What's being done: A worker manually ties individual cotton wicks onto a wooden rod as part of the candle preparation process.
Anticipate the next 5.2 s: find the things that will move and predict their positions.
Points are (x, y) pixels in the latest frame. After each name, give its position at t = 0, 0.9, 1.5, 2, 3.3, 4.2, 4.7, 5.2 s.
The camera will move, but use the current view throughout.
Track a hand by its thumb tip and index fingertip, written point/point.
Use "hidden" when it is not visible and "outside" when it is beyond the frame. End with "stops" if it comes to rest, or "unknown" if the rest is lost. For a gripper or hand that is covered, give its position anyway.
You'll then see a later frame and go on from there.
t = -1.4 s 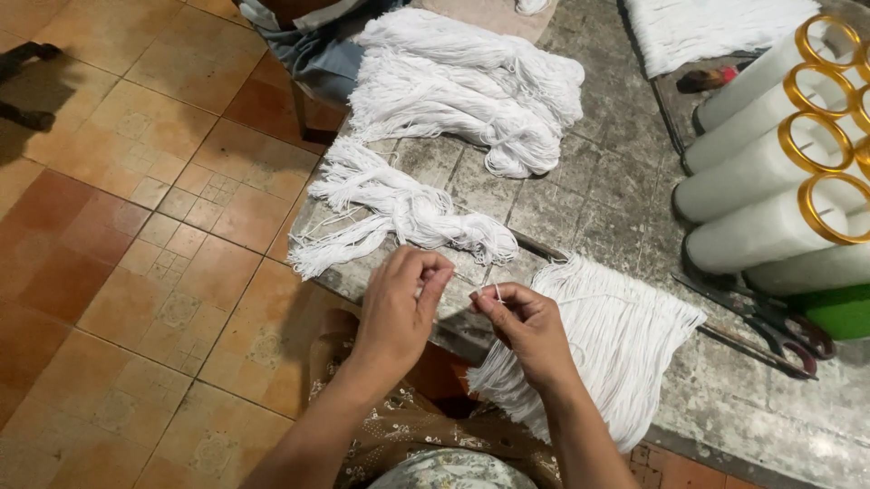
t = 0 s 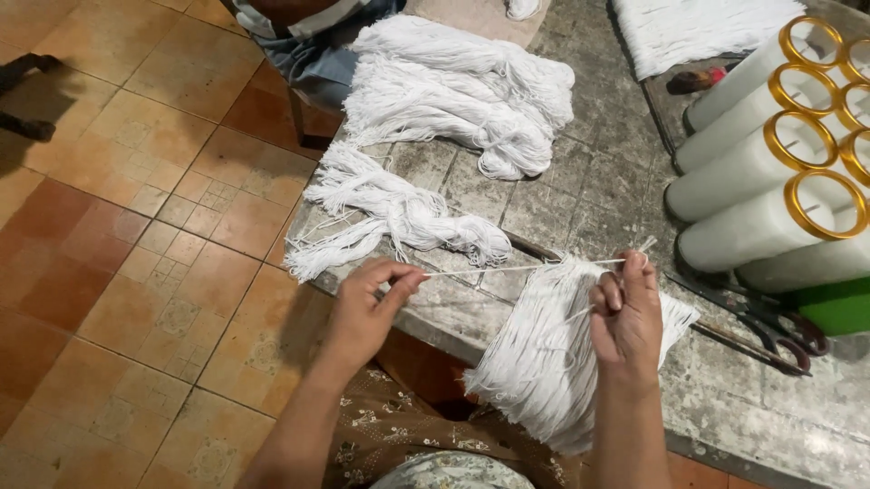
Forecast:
single white cotton wick strand: (523, 268) (492, 280) (527, 304) (510, 330) (521, 307) (513, 311) (507, 317) (501, 306)
left hand: (419, 280)/(424, 280) (482, 305)/(484, 309) (497, 306)/(502, 298) (517, 344)/(526, 346) (508, 303)/(503, 302) (496, 303)/(499, 307) (486, 297)/(491, 302) (482, 293)/(476, 295)
right hand: (638, 258)/(632, 259) (486, 283)/(484, 271) (533, 298)/(532, 284) (504, 329)/(501, 306) (524, 316)/(528, 313) (529, 306)/(519, 313) (520, 309)/(514, 311) (518, 312)/(513, 313)

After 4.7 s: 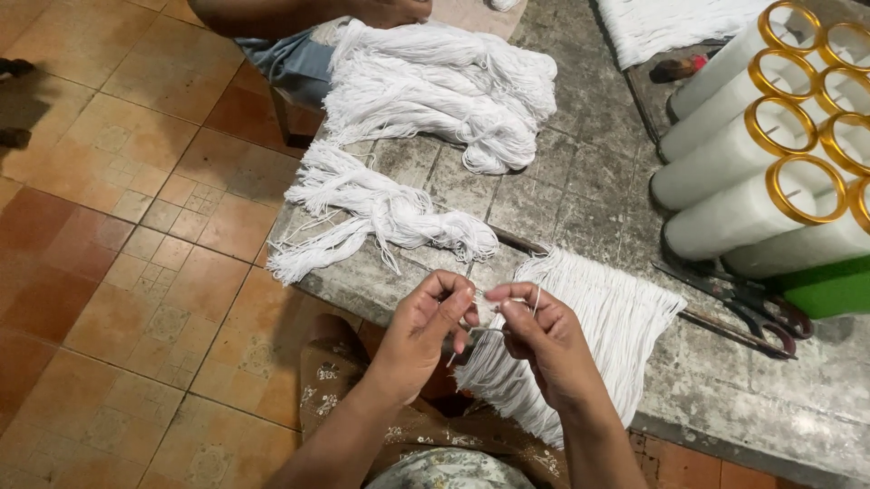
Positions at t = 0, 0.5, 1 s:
left hand: (468, 297)/(474, 302) (463, 294)/(457, 296) (475, 304)/(467, 300)

